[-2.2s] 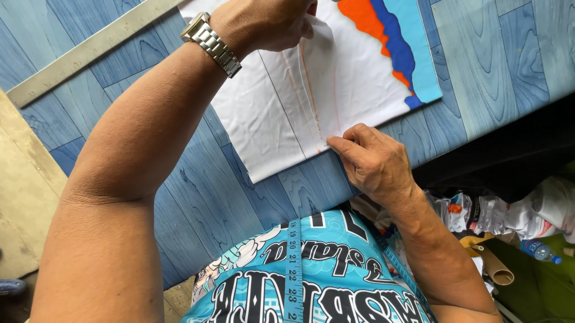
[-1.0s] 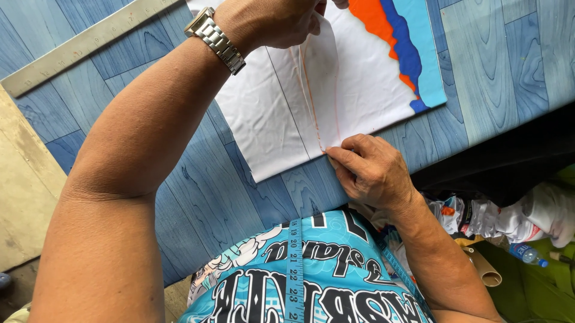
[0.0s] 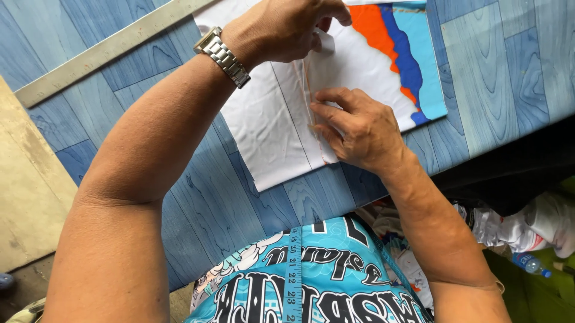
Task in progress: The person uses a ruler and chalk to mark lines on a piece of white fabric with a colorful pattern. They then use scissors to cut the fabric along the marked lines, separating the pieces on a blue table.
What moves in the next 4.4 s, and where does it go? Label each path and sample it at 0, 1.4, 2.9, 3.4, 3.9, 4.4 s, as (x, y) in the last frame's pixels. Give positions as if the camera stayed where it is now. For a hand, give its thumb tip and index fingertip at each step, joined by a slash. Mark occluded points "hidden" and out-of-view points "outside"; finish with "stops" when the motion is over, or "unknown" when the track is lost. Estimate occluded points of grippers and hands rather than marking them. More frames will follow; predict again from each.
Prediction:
white fabric with orange and blue pattern: (334, 79) (327, 72) (313, 71) (304, 60) stops
orange tailor's chalk: hidden outside (306, 19) (309, 12) (309, 14) outside
left hand: (315, 35)/(344, 22) (273, 139)/(285, 131) (335, 86)/(316, 61) (358, 63)/(332, 25) (355, 62)/(334, 32) (366, 69)/(330, 27)
right hand: (311, 122)/(314, 106) (352, 116)/(339, 93) (301, 15)/(301, 13) (314, 7)/(308, 12) (320, 9)/(310, 13) outside

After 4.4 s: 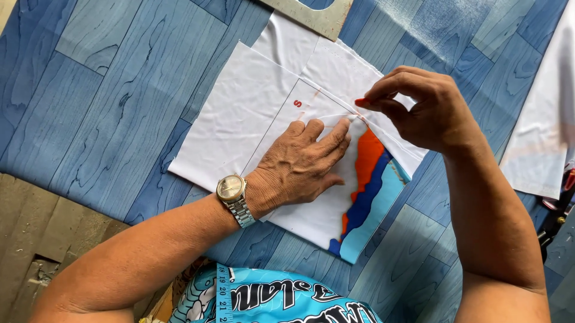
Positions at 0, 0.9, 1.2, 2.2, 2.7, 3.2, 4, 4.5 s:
white fabric with orange and blue pattern: (310, 130) (298, 147) (299, 146) (319, 156) (319, 156) (319, 156) (301, 170) (306, 170)
orange tailor's chalk: (361, 102) (291, 129) (289, 134) (473, 233) (469, 271) (469, 271) hidden hidden
black tailor's scissors: (553, 223) (553, 223) (553, 223) (553, 223) (541, 240) (479, 307) (255, 316) (251, 312)
left hand: (341, 184)/(348, 134) (338, 204)/(331, 162) (334, 202)/(328, 159) (258, 177)/(273, 157) (264, 163)/(285, 165) (265, 153)/(284, 159) (289, 185)/(334, 149) (295, 185)/(336, 146)
right hand: (361, 105)/(367, 102) (297, 124)/(292, 127) (295, 127)/(287, 134) (486, 239)/(481, 234) (510, 257)/(527, 258) (471, 296)/(469, 288) outside outside

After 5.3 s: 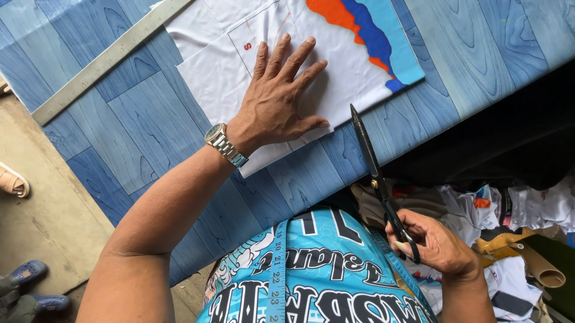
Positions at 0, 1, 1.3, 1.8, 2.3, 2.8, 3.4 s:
white fabric with orange and blue pattern: (301, 63) (299, 64) (300, 65) (299, 69) (296, 65) (292, 63) (291, 53)
black tailor's scissors: (377, 184) (358, 189) (356, 189) (362, 194) (373, 218) (356, 214) (349, 202)
left hand: (331, 125)/(325, 59) (265, 15)/outside (243, 27)/(253, 1) (261, 45)/(263, 34) (286, 155)/(281, 143) (286, 154)/(287, 145) (279, 138)/(289, 121)
right hand: (397, 244)/(388, 235) (380, 249)/(375, 242) (378, 250)/(376, 243) (386, 258)/(383, 250) (396, 285)/(388, 274) (394, 264)/(376, 263) (396, 245)/(378, 245)

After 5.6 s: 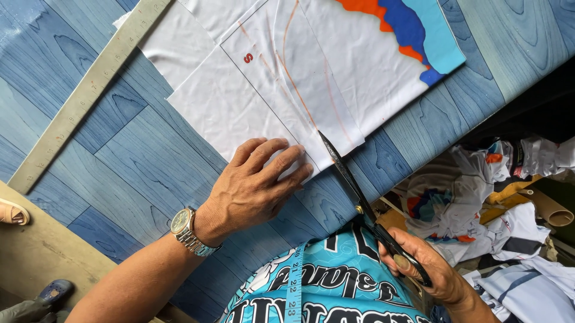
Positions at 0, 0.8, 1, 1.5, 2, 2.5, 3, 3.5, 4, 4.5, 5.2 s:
white fabric with orange and blue pattern: (310, 67) (304, 66) (305, 61) (299, 62) (299, 61) (299, 61) (296, 64) (296, 62) (292, 58) (291, 52) (284, 48)
black tailor's scissors: (362, 207) (351, 194) (350, 194) (350, 193) (343, 181) (342, 180) (342, 179) (333, 168) (326, 167) (306, 154) (291, 140)
left hand: (296, 177)/(309, 167) (294, 177)/(307, 167) (292, 178)/(306, 167) (291, 178)/(306, 169) (293, 178)/(304, 168) (292, 178)/(304, 167) (290, 176)/(301, 167) (276, 159)/(274, 107) (271, 164)/(269, 111) (270, 163)/(267, 114) (236, 105)/(241, 67)
right hand: (390, 257)/(379, 252) (375, 248)/(363, 247) (370, 246)/(370, 252) (368, 245)/(371, 253) (366, 238)/(359, 239) (361, 233)/(357, 236) (354, 233)/(361, 241) (353, 227)/(346, 229) (341, 226)/(340, 227) (319, 209)/(314, 219) (303, 184)/(289, 208)

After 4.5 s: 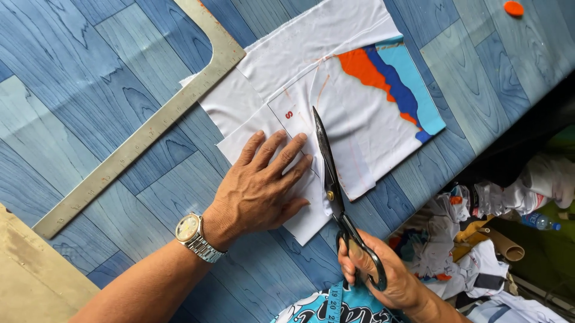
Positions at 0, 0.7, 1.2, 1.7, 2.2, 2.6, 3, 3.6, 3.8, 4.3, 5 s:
white fabric with orange and blue pattern: (328, 112) (326, 110) (321, 111) (320, 107) (323, 106) (323, 104) (328, 104) (346, 108) (348, 105) (362, 102) (360, 106)
black tailor's scissors: (333, 195) (322, 182) (308, 178) (303, 156) (302, 142) (297, 135) (299, 136) (434, 208) (486, 164) (511, 96) (500, 62)
left hand: (306, 203)/(308, 160) (283, 152)/(293, 123) (274, 150)/(290, 127) (268, 149)/(288, 127) (266, 146)/(289, 126) (271, 139)/(284, 130) (268, 142)/(281, 134) (251, 148)/(291, 126) (281, 161)/(301, 142) (344, 119)/(357, 96) (423, 137)/(400, 96)
right hand: (352, 245)/(342, 255) (336, 221)/(320, 245) (315, 219)/(312, 250) (312, 193)/(294, 218) (317, 175)/(289, 203) (303, 169)/(284, 195) (310, 171)/(287, 199) (472, 260)/(451, 261) (515, 211)/(506, 214) (554, 124)/(569, 124) (551, 84)/(565, 77)

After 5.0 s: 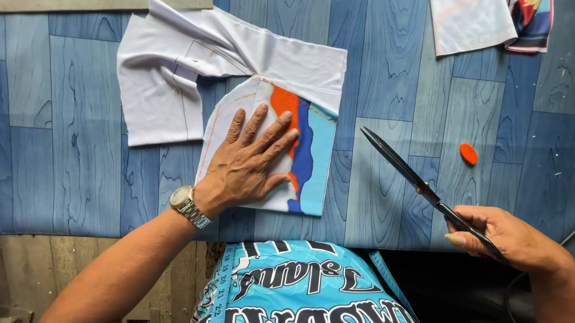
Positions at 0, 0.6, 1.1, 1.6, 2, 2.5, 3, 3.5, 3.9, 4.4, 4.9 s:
white fabric with orange and blue pattern: (256, 108) (245, 114) (237, 117) (228, 113) (241, 121) (246, 124) (254, 125) stops
black tailor's scissors: (424, 189) (401, 146) (406, 146) (418, 183) (445, 157) (436, 100) (414, 92) (415, 89) (414, 94) (418, 96) (419, 98)
left hand: (293, 179)/(297, 130) (287, 186)/(293, 139) (288, 188)/(293, 139) (254, 172)/(257, 144) (309, 175)/(310, 151) (334, 173)/(330, 142) stops
right hand: (444, 238)/(463, 243) (429, 189)/(452, 190) (432, 186)/(458, 193) (442, 230)/(459, 236) (483, 197)/(497, 195) (485, 120)/(510, 100) (467, 103)/(482, 71) (467, 100)/(483, 65) (461, 107)/(478, 81) (469, 108)/(485, 76) (470, 110)/(487, 78)

